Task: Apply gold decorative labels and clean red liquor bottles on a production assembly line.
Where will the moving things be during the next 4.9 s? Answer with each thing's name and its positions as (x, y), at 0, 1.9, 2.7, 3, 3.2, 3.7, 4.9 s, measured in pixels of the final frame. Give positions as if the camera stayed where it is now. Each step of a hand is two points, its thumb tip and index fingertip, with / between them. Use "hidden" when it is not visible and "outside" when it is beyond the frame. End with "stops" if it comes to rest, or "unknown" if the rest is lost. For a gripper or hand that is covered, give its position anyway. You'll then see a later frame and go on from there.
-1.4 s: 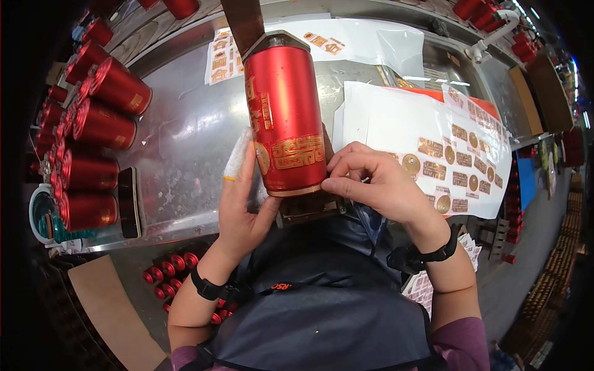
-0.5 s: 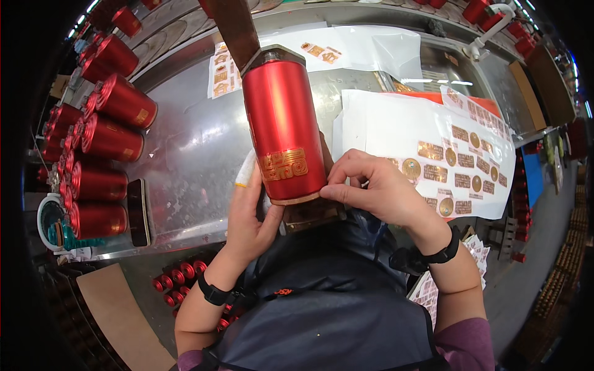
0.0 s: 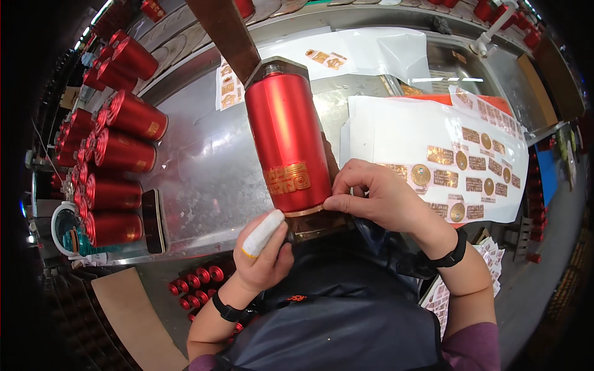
dark blue rubber squeegee: (374, 236) (381, 235) (390, 239) (388, 235) (383, 234) (376, 237) (375, 239)
left hand: (283, 242)/(283, 222) (296, 209)/(279, 167) (297, 206)/(278, 168) (297, 208)/(278, 170) (298, 208)/(278, 170) (291, 208)/(265, 172) (290, 237)/(300, 225)
right hand: (328, 205)/(339, 203) (343, 202)/(348, 201) (351, 204)/(355, 203) (349, 200)/(355, 200) (343, 197)/(349, 199) (331, 201)/(340, 205) (325, 206)/(339, 205)

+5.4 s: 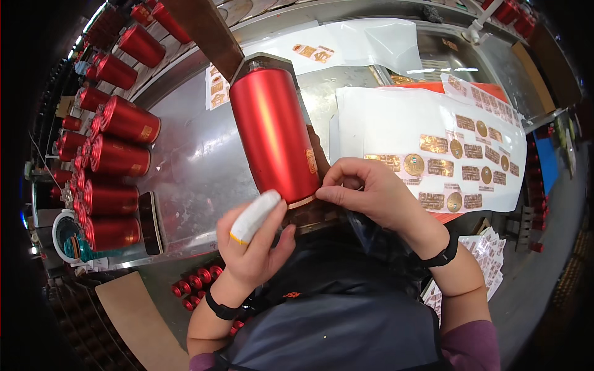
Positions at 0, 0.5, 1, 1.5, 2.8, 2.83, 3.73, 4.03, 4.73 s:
dark blue rubber squeegee: (366, 230) (366, 228) (364, 231) (370, 210) (341, 208) (342, 208) (346, 199) (344, 202) (343, 204)
left hand: (286, 226)/(282, 201) (291, 210)/(277, 179) (286, 210)/(263, 180) (279, 210)/(253, 181) (302, 231)/(307, 210) (301, 231)/(307, 211) (292, 229)/(293, 208) (293, 228)/(296, 210) (288, 232)/(292, 216)
right hand: (320, 195)/(326, 194) (319, 192)/(327, 195) (317, 195)/(326, 199) (331, 162)/(329, 172) (336, 206)/(335, 179) (336, 205)/(336, 179) (342, 193)/(342, 170) (340, 197)/(342, 175) (339, 198)/(341, 175)

